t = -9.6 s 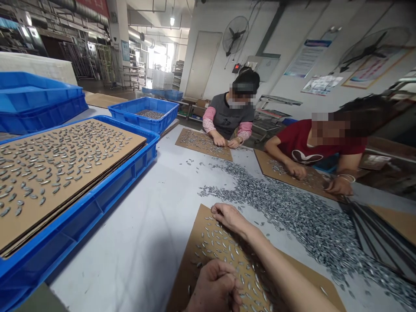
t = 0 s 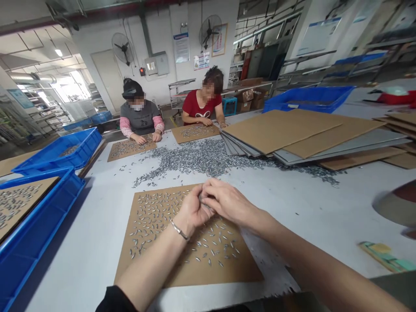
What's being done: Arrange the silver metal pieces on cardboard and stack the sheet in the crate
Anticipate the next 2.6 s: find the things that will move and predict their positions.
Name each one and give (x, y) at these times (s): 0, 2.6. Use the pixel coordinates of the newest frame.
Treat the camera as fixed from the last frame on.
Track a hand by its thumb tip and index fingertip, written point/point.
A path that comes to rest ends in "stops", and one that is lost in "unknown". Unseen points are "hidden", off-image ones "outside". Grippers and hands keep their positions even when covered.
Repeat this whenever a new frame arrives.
handful of silver metal pieces: (203, 203) (204, 234)
left hand: (206, 186)/(208, 189) (198, 217)/(206, 229)
right hand: (206, 197)/(206, 204) (202, 215)/(203, 219)

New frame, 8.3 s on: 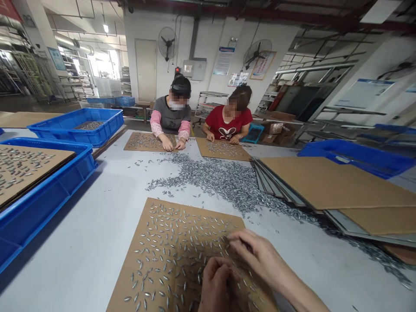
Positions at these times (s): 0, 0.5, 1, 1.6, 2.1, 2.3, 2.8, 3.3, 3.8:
handful of silver metal pieces: (229, 284) (226, 280) (222, 276) (220, 267) (223, 280) (223, 278) (217, 272) (217, 273) (221, 276)
silver metal piece: hidden hidden hidden (223, 251) (205, 213) (206, 215) hidden hidden hidden
silver metal piece: hidden hidden hidden hidden hidden hidden (213, 251) (197, 214) (196, 213)
right hand: (230, 240)/(226, 243) (221, 217)/(220, 222) (222, 216)/(221, 220) (224, 241)/(227, 255) (208, 213)/(208, 218) (211, 213)/(210, 215) (217, 255)/(215, 265) (200, 213)/(200, 217) (200, 214)/(199, 216)

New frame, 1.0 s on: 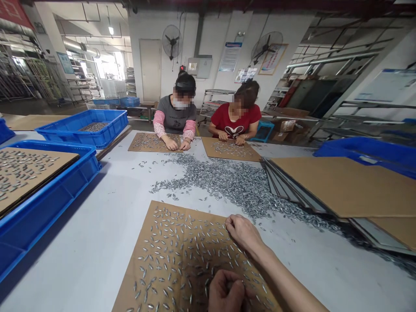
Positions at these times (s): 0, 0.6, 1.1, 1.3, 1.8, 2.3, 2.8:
handful of silver metal pieces: (233, 290) (230, 282) (233, 296) (233, 294) (227, 288) (227, 289) (231, 292)
silver metal piece: hidden (233, 263) (213, 218) (213, 220) hidden hidden hidden
silver metal piece: hidden hidden hidden hidden (222, 263) (203, 219) (203, 218)
left hand: (243, 275)/(239, 284) (234, 267)/(231, 274) (226, 260)/(230, 278) (232, 263)/(236, 277) (224, 259)/(227, 260) (219, 255)/(226, 264) (221, 257)/(229, 269)
right hand: (231, 222)/(230, 226) (234, 253)/(238, 267) (216, 218)/(215, 224) (219, 218)/(217, 220) (226, 269)/(224, 279) (207, 219)/(207, 222) (207, 219)/(205, 221)

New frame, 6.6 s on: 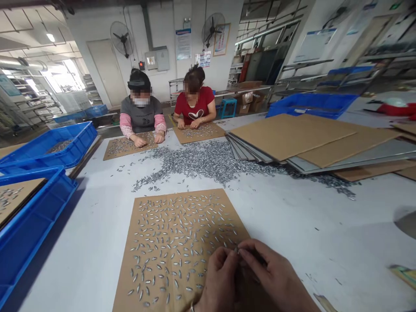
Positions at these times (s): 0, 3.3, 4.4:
handful of silver metal pieces: (235, 267) (208, 298) (187, 282)
left hand: (237, 250)/(233, 262) (208, 264)/(209, 286) (192, 261)/(197, 265)
right hand: (241, 246)/(240, 249) (212, 283)/(210, 288) (199, 214)/(203, 220)

